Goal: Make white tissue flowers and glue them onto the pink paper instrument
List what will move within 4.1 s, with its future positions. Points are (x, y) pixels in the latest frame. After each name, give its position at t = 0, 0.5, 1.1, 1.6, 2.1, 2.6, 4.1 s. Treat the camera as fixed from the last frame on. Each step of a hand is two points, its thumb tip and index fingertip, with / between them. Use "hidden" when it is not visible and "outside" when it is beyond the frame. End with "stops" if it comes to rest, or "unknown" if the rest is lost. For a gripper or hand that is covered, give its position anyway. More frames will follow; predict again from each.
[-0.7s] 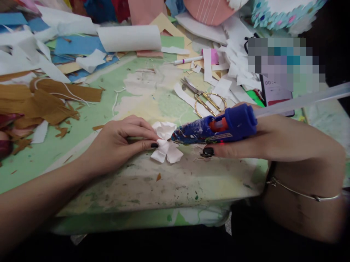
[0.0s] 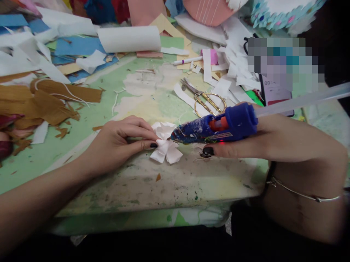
blue hot glue gun: (220, 127) (223, 129) (215, 128) (228, 123) (230, 125) (336, 54) (203, 105)
right hand: (209, 150)/(202, 149) (212, 154)/(211, 153) (204, 154)/(201, 151) (213, 150)/(205, 143) (218, 153)/(208, 147) (256, 96)/(262, 89) (180, 144)/(171, 136)

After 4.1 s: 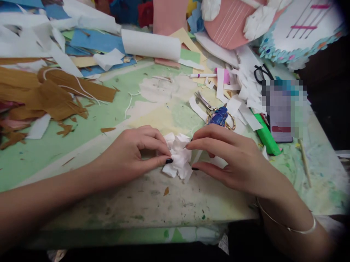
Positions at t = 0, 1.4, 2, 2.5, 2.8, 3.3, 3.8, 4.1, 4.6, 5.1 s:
left hand: (169, 156)/(171, 161) (170, 160)/(174, 170) (167, 154)/(176, 162) stops
right hand: (199, 161)/(189, 152) (188, 154)/(186, 157) (189, 153)/(186, 156) (192, 153)/(185, 156) (192, 153)/(185, 156) (191, 152)/(184, 154) (189, 156)/(184, 154) (194, 150)/(188, 150) (191, 165)/(187, 154) (195, 162)/(186, 147)

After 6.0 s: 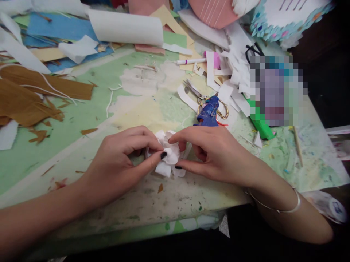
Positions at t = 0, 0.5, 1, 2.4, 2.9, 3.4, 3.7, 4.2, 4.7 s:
left hand: (160, 151)/(164, 157) (161, 149)/(165, 156) (161, 150)/(164, 155) (160, 142)/(161, 146) (163, 145)/(168, 150) (155, 155)/(170, 149) (149, 155)/(162, 139) (143, 157)/(143, 147) (142, 155)/(155, 153)
right hand: (178, 162)/(172, 147) (176, 165)/(170, 147) (177, 163)/(168, 150) (178, 162)/(170, 151) (177, 162)/(173, 151) (177, 162)/(172, 148) (178, 162)/(175, 148) (181, 162)/(181, 146) (185, 153)/(185, 153)

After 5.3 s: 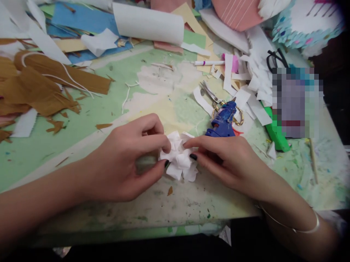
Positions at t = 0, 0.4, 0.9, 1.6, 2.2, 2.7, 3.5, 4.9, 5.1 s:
white tissue flower: (179, 156) (180, 157) (181, 146) (182, 147) (181, 141) (179, 144) (175, 145) (171, 141) (173, 140)
left hand: (162, 156)/(171, 156) (167, 147)/(179, 146) (173, 144)/(184, 135) (178, 148)/(189, 143) (177, 142)/(178, 132) (171, 142)/(176, 112) (157, 133)/(152, 136) (155, 129)/(159, 130) (160, 131)/(161, 131)
right hand: (196, 154)/(185, 151) (195, 157)/(187, 155) (199, 153)/(191, 152) (199, 153)/(193, 156) (209, 152)/(203, 152) (229, 126)/(231, 135) (197, 150)/(189, 142) (221, 143)/(240, 139) (220, 143)/(237, 140)

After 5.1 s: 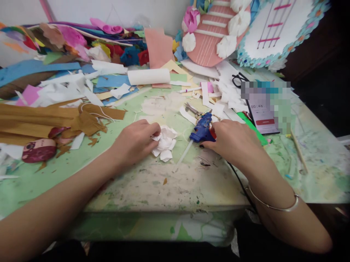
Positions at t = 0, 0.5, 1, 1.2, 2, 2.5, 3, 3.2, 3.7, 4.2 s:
blue hot glue gun: (203, 130) (206, 128) (220, 103) (213, 105) (206, 124) (200, 129) (197, 129) (197, 129) (197, 130) (203, 128)
left hand: (155, 136)/(156, 137) (157, 135)/(162, 136) (159, 140)/(163, 139) stops
right hand: (204, 143)/(215, 139) (211, 138)/(219, 138) (218, 119)/(224, 113) (214, 124)/(216, 114) (204, 139)/(202, 140) (199, 146)/(205, 148) (197, 145)/(201, 147) (197, 146)/(199, 148) (196, 146)/(202, 148) (200, 144)/(214, 149)

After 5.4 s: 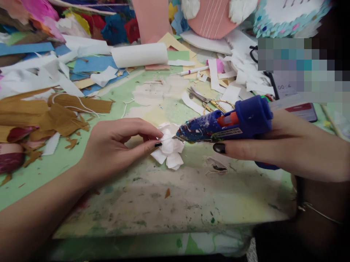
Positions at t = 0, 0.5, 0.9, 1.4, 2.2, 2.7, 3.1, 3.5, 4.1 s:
blue hot glue gun: (227, 124) (222, 125) (222, 123) (233, 119) (234, 122) (235, 120) (237, 118) (237, 119) (241, 119)
left hand: (159, 141)/(162, 139) (159, 140)/(162, 138) (157, 140)/(162, 138) (156, 143)/(163, 139) (160, 149)/(174, 145) (162, 149)/(175, 143) (152, 134)/(159, 124) (158, 132)/(162, 131) (156, 133)/(155, 134)
right hand: (219, 148)/(229, 149) (214, 148)/(215, 152) (214, 147)/(219, 151) (221, 146)/(236, 148) (223, 150)/(243, 153) (224, 146)/(248, 149) (226, 146)/(252, 149) (228, 146)/(246, 153) (230, 147)/(259, 150)

